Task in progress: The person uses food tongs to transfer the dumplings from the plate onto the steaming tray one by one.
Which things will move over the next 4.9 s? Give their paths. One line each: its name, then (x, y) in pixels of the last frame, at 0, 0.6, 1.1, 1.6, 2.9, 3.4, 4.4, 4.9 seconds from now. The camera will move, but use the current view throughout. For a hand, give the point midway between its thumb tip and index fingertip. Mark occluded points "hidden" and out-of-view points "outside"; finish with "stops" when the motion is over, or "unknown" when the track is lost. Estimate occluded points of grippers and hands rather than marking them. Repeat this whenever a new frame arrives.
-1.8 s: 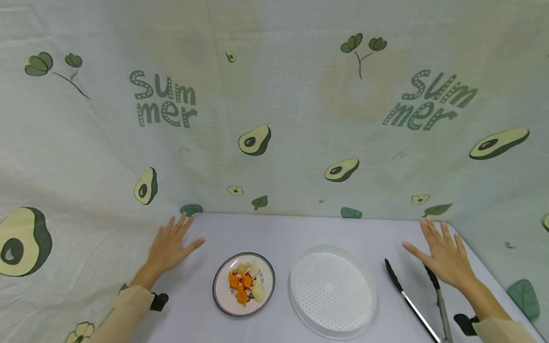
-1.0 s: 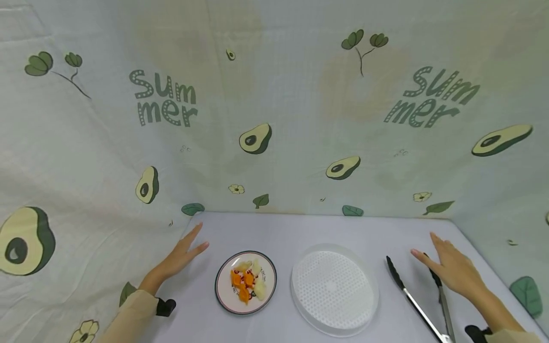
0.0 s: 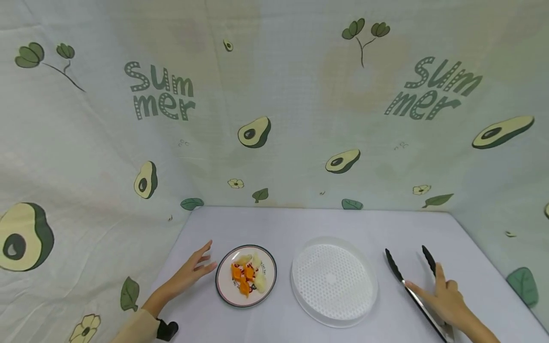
metal tongs with black tips: (425, 293) (426, 293) (426, 293) (423, 291) (358, 279) (324, 293) (285, 306) (282, 305)
left hand: (212, 254) (226, 264) (229, 271) stops
right hand: (434, 276) (432, 284) (432, 287) (433, 285) (361, 277) (324, 288) (283, 312) (279, 308)

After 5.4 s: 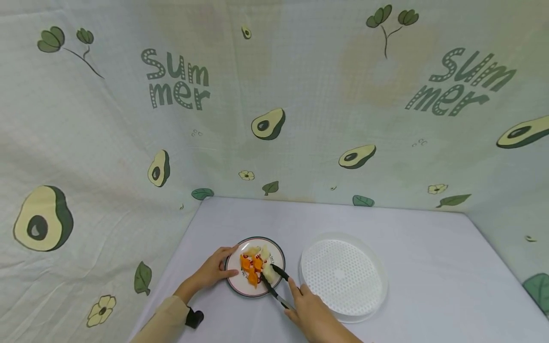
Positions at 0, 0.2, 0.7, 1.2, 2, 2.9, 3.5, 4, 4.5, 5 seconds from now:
metal tongs with black tips: (291, 297) (291, 297) (300, 287) (335, 277) (358, 275) (357, 273) (340, 275) (309, 295) (292, 303) (282, 302)
pale cream dumpling: (269, 272) (268, 272) (276, 259) (308, 247) (334, 249) stops
right hand: (287, 301) (288, 300) (299, 291) (333, 277) (358, 275) (358, 275) (339, 278) (309, 300) (289, 307) (278, 306)

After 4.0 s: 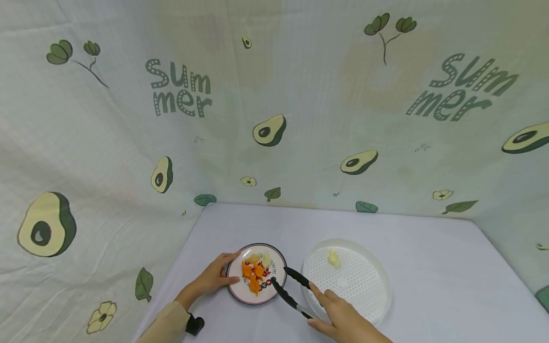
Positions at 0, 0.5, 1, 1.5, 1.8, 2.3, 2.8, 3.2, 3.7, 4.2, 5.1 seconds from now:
metal tongs with black tips: (311, 303) (293, 311) (283, 309) (279, 304) (280, 303) (281, 302) (296, 290) (318, 284) (342, 283) (347, 287) (348, 287)
orange dumpling: (255, 286) (255, 286) (255, 286) (255, 284) (257, 281) (256, 280) (268, 267) (292, 258) (316, 257) (322, 263) (323, 264)
right hand: (310, 308) (290, 315) (279, 314) (275, 310) (276, 307) (276, 306) (292, 295) (316, 287) (340, 287) (346, 292) (347, 291)

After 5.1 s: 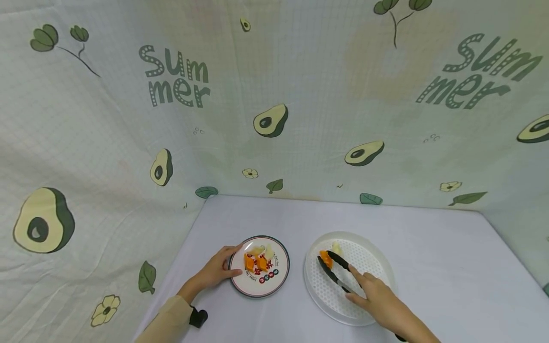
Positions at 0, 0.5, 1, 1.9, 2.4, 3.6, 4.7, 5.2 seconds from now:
metal tongs with black tips: (351, 282) (345, 275) (317, 278) (283, 286) (281, 288) (285, 285) (339, 299) (350, 309)
orange dumpling: (262, 263) (262, 263) (262, 263) (262, 263) (261, 264) (262, 262) (308, 265) (321, 277)
right hand: (350, 286) (343, 277) (315, 278) (282, 291) (280, 292) (284, 290) (340, 303) (349, 310)

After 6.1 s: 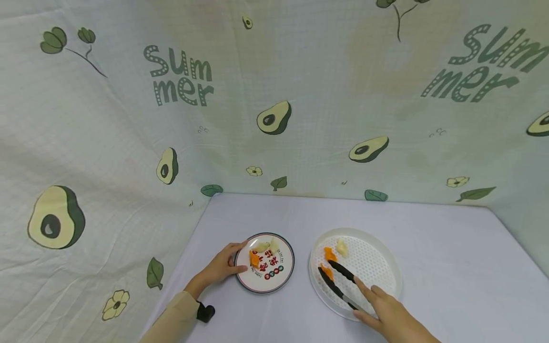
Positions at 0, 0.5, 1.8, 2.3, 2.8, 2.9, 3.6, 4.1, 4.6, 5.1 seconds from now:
metal tongs with black tips: (355, 296) (330, 289) (279, 281) (274, 280) (273, 279) (273, 280) (286, 281) (310, 280) (341, 275) (373, 271)
orange dumpling: (255, 259) (255, 259) (255, 259) (254, 258) (254, 259) (254, 259) (261, 257) (283, 252) (312, 244) (346, 242)
right hand: (357, 301) (329, 293) (277, 284) (272, 282) (271, 283) (271, 283) (283, 285) (309, 283) (340, 277) (374, 276)

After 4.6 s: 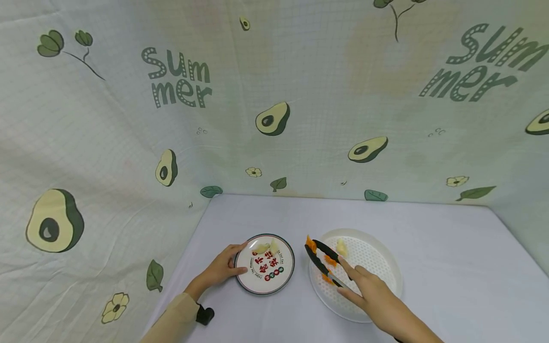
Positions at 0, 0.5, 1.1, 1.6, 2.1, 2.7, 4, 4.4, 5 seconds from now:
metal tongs with black tips: (341, 275) (373, 271) (384, 274) (386, 277) (386, 272) (355, 260) (295, 268) (291, 272) (288, 271)
orange dumpling: (311, 245) (346, 242) (360, 248) (362, 251) stops
right hand: (340, 278) (374, 276) (388, 278) (388, 280) (389, 274) (356, 261) (295, 270) (291, 273) (288, 273)

